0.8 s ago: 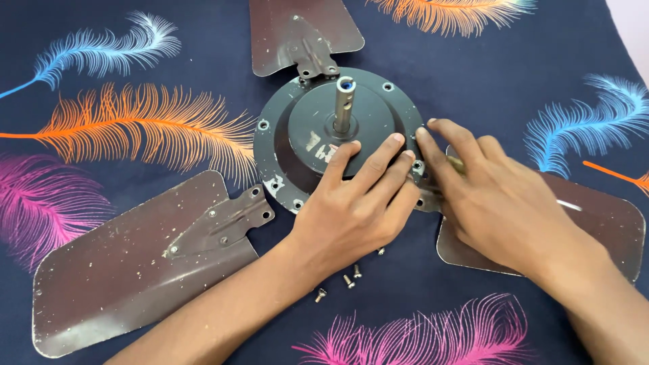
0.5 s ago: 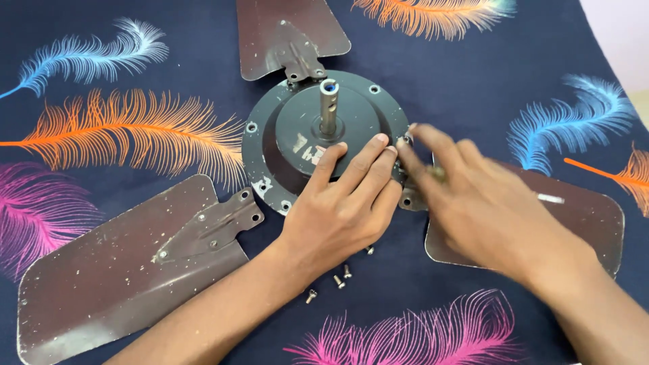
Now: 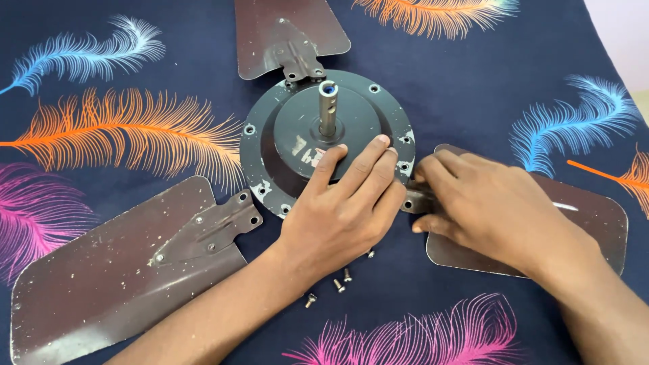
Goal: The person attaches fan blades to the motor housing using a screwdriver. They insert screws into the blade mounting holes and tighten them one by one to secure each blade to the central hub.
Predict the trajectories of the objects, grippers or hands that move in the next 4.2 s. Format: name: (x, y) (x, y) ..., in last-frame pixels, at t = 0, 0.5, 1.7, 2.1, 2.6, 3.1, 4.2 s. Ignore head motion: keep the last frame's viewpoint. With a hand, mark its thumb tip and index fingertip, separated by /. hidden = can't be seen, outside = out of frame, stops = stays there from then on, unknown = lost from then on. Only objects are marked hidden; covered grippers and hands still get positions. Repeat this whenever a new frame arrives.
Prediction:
brown metal fan blade: (529, 220) (514, 205) stops
small yellow-handled screwdriver: (512, 195) (470, 147) (458, 153) (455, 198) (451, 259) (434, 263) (475, 168)
small silver screw: (347, 275) (347, 275) (347, 275) (347, 275) hidden hidden (420, 167)
left hand: (389, 196)/(380, 187) (389, 193)/(383, 184) (389, 193)/(398, 155) stops
right hand: (416, 224)/(429, 171) (430, 174)/(443, 125) (418, 181)/(425, 135) (425, 185)/(440, 147) (383, 299)/(356, 276) (369, 301)/(349, 284) (432, 167)/(428, 149)

